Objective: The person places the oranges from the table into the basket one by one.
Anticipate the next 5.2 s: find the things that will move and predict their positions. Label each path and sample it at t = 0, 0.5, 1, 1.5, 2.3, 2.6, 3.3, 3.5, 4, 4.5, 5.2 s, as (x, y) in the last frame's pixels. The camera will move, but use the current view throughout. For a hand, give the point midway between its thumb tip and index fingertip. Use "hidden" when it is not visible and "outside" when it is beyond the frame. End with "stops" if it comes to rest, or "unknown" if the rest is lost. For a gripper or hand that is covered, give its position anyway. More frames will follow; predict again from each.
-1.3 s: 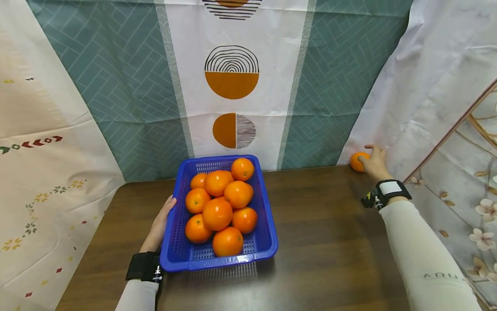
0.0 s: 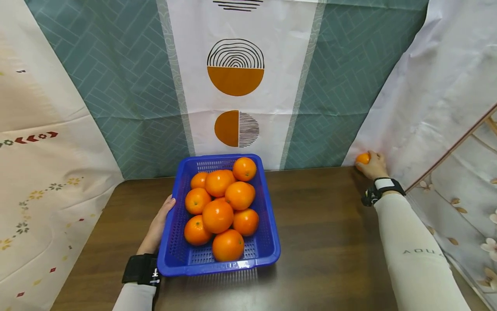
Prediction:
orange: (364, 160) (362, 161) (361, 163) (362, 165) (362, 160) (351, 151) (310, 148) (297, 151) (262, 158) (218, 186) (192, 225)
right hand: (362, 157) (358, 159) (356, 163) (357, 164) (356, 157) (345, 143) (301, 142) (287, 146) (249, 158) (204, 186) (177, 228)

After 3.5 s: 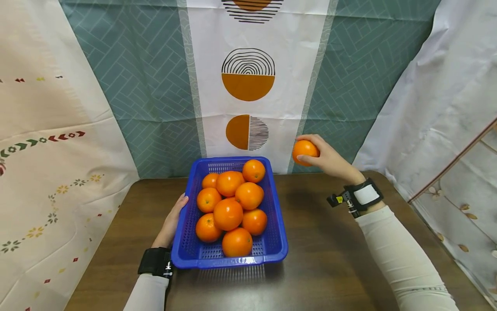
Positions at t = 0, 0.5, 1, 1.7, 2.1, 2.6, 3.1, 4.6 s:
orange: (305, 153) (272, 158) (231, 183) (205, 219) (202, 228) (200, 237) (199, 240) (196, 246)
right hand: (295, 148) (260, 159) (217, 184) (191, 222) (188, 233) (187, 244) (187, 249) (179, 248)

